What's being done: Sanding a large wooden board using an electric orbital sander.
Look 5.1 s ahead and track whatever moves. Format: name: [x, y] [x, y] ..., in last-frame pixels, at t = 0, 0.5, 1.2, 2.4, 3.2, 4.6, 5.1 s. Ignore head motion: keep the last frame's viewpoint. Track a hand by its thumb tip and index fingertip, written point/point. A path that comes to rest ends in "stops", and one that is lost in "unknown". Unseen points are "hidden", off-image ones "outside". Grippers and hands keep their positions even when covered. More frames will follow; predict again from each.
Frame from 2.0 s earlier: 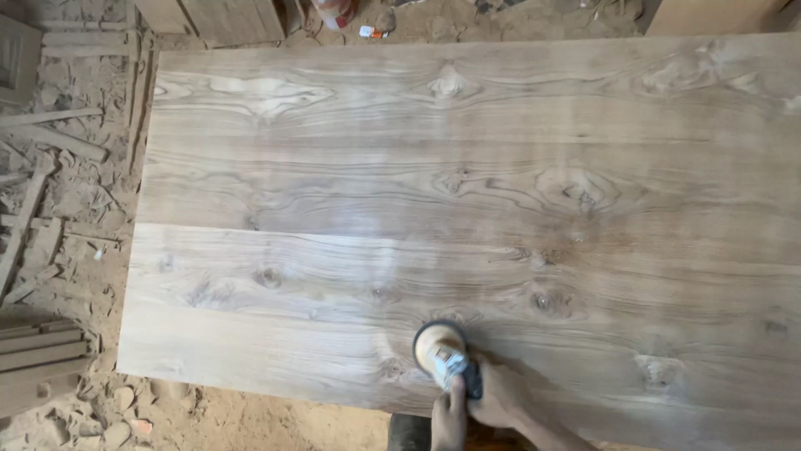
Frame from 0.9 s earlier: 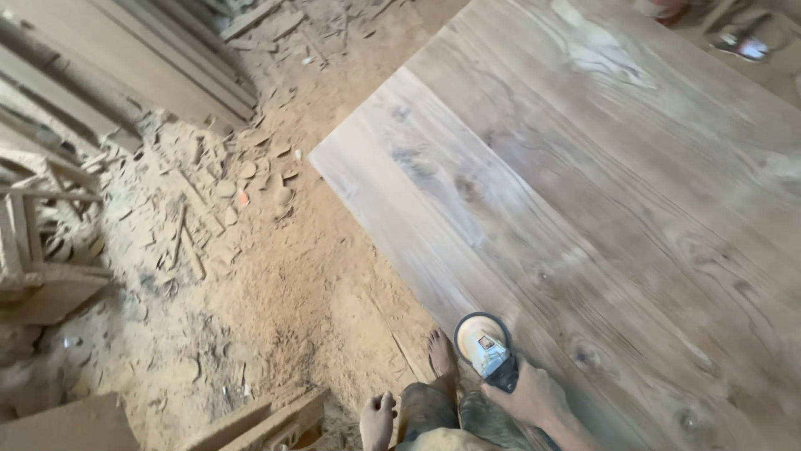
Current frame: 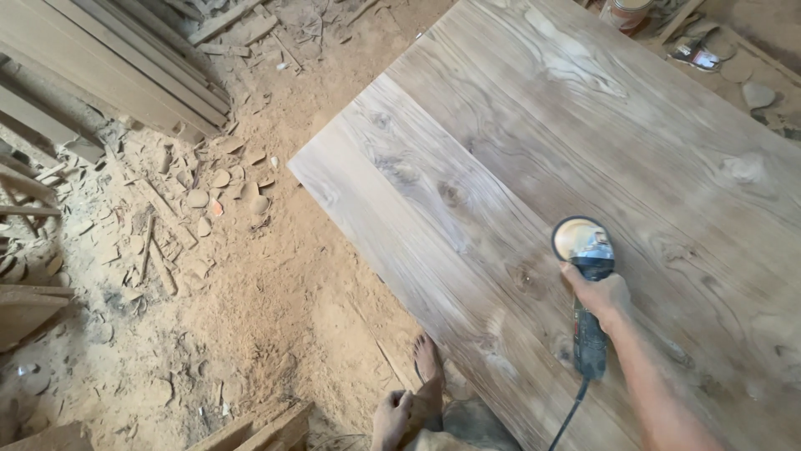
corded electric disc sander: [593, 271] [487, 353] [569, 276] [581, 249] [456, 304] [444, 330] [530, 266]
left hand: [410, 393]/[407, 396] [388, 389]/[392, 393] [377, 405]/[380, 413] [377, 415]/[381, 420] [416, 352]/[385, 348] [447, 326]/[458, 335] [532, 257]/[525, 283]
right hand: [564, 269]/[582, 291] [476, 373]/[505, 348] [540, 282]/[566, 300] [553, 253]/[575, 274] [444, 328]/[475, 308] [448, 349]/[469, 328] [519, 287]/[538, 275]

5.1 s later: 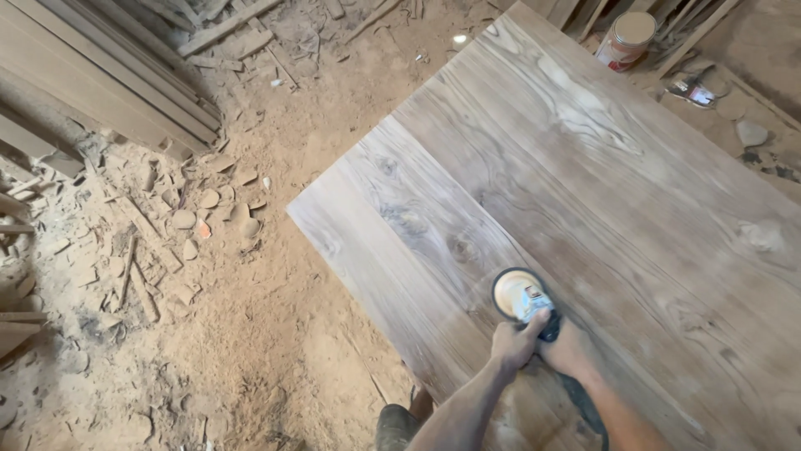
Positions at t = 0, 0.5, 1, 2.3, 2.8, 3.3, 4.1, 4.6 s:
corded electric disc sander: [539, 317] [500, 337] [466, 338] [417, 357] [519, 291] [547, 282] [428, 347] [516, 263]
left hand: [545, 313]/[535, 335] [504, 337]/[496, 358] [483, 332]/[480, 351] [433, 352]/[433, 357] [539, 285]/[518, 311] [571, 289]/[527, 309] [444, 344]/[443, 356] [533, 255]/[518, 277]
right hand: [527, 337]/[545, 323] [499, 364]/[510, 355] [468, 366]/[485, 350] [422, 381]/[437, 356] [508, 324]/[523, 317] [528, 304]/[535, 304] [440, 371]/[446, 343] [515, 292]/[531, 284]

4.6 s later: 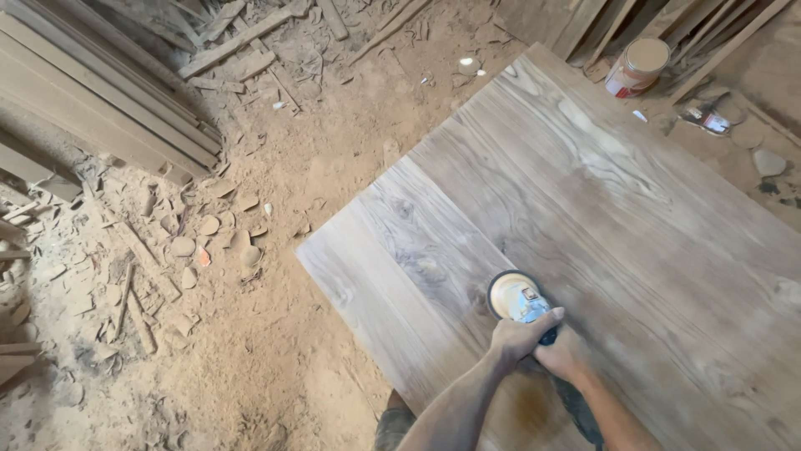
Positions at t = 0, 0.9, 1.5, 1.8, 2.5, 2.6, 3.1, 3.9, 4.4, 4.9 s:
corded electric disc sander: [534, 314] [423, 408] [503, 323] [535, 310] [425, 397] [416, 409] [489, 317] [492, 324] [415, 358] [486, 303]
left hand: [555, 314]/[537, 331] [438, 398]/[440, 408] [520, 321]/[509, 345] [555, 310]/[535, 337] [441, 392]/[442, 398] [430, 405]/[432, 408] [503, 314]/[492, 341] [504, 330]/[480, 349] [424, 353]/[431, 369] [499, 302]/[486, 327]
right hand: [532, 343]/[548, 332] [435, 428]/[445, 401] [507, 354]/[521, 339] [531, 338]/[541, 329] [437, 416]/[447, 394] [426, 418]/[437, 398] [491, 347]/[509, 333] [489, 346]/[502, 342] [424, 388]/[436, 366] [484, 332]/[501, 321]

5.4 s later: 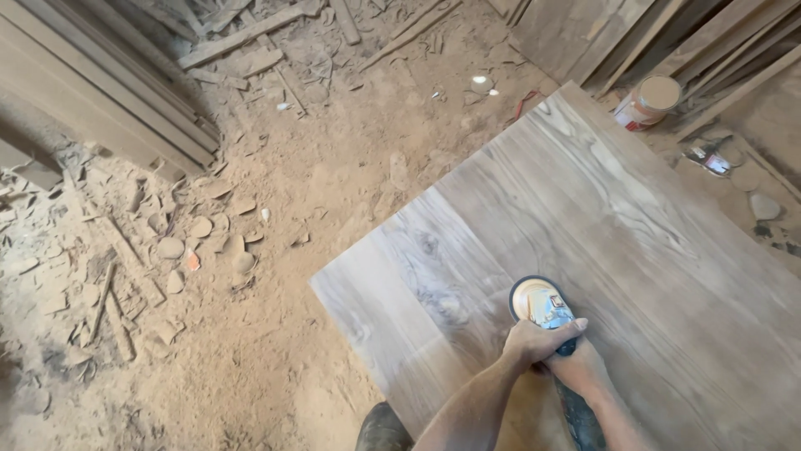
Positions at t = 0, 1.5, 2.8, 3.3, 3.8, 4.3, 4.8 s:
corded electric disc sander: [556, 321] [484, 386] [448, 396] [407, 380] [446, 350] [500, 303] [544, 286]
left hand: [582, 326]/[548, 345] [446, 444]/[409, 407] [366, 419]/[345, 419] [390, 406]/[419, 403] [377, 383]/[391, 390] [377, 375]/[382, 395] [374, 375]/[380, 395]
right hand: [539, 347]/[552, 340] [477, 403]/[508, 371] [438, 422]/[471, 398] [399, 409]/[428, 377] [429, 374]/[465, 358] [479, 322]/[512, 322] [516, 291]/[542, 307]

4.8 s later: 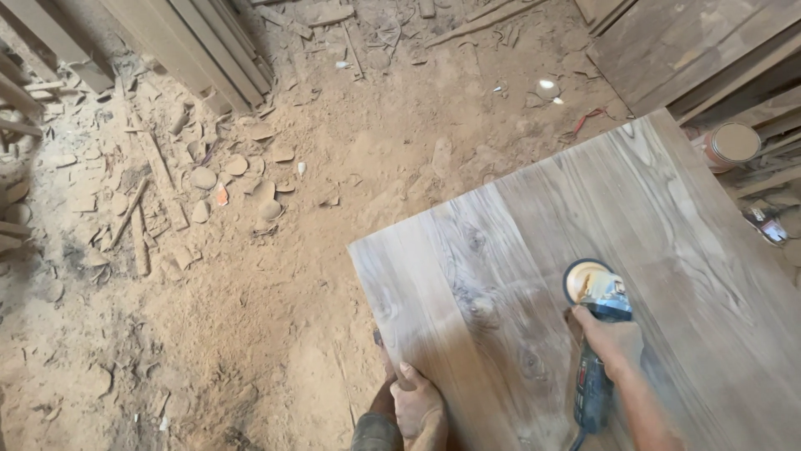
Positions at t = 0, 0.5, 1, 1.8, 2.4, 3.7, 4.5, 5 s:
corded electric disc sander: [606, 313] [480, 319] [412, 356] [513, 312] [560, 311] [489, 341] [539, 337] [554, 338]
left hand: [408, 357]/[406, 377] [398, 392]/[413, 399] [382, 384]/[411, 373] [410, 348]/[382, 351] [404, 349]/[384, 352] [482, 347]/[481, 370] [559, 339]/[538, 355] [580, 346]/[547, 354]
right hand: [574, 311]/[595, 333] [460, 333]/[495, 328] [404, 377]/[435, 344] [490, 324]/[526, 324] [534, 304]/[544, 322] [477, 358]/[489, 367] [522, 353]/[538, 345] [533, 351]/[542, 348]

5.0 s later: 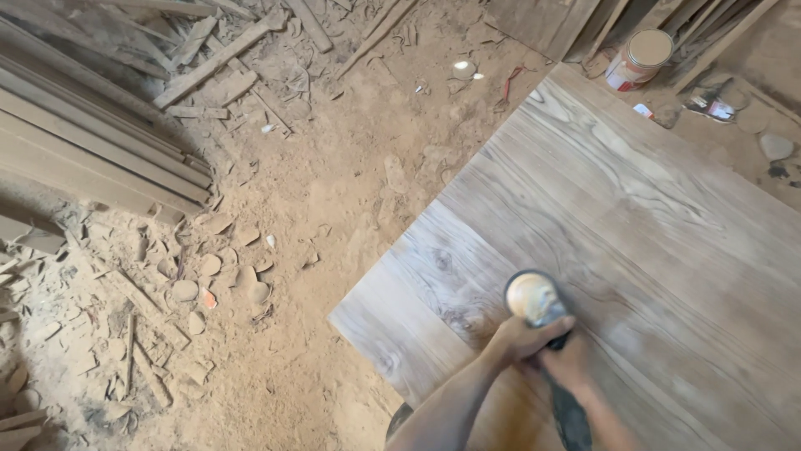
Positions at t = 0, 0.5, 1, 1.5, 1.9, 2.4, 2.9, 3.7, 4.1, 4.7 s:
corded electric disc sander: [548, 318] [502, 367] [542, 322] [431, 395] [439, 347] [487, 313] [522, 286] [554, 266] [451, 372] [578, 285]
left hand: [569, 323]/[547, 338] [519, 370]/[513, 370] [563, 329]/[542, 348] [450, 394]/[455, 395] [450, 348]/[458, 359] [504, 311]/[507, 339] [538, 283]/[531, 315] [575, 262]/[544, 286] [482, 345]/[479, 340] [605, 283]/[566, 315]
right hand: [536, 337]/[545, 328] [506, 390]/[520, 370] [525, 350]/[538, 339] [445, 422]/[455, 382] [448, 368]/[461, 334] [491, 342]/[509, 304] [518, 312]/[536, 293] [534, 290]/[550, 291] [480, 366]/[483, 351] [561, 309]/[574, 308]

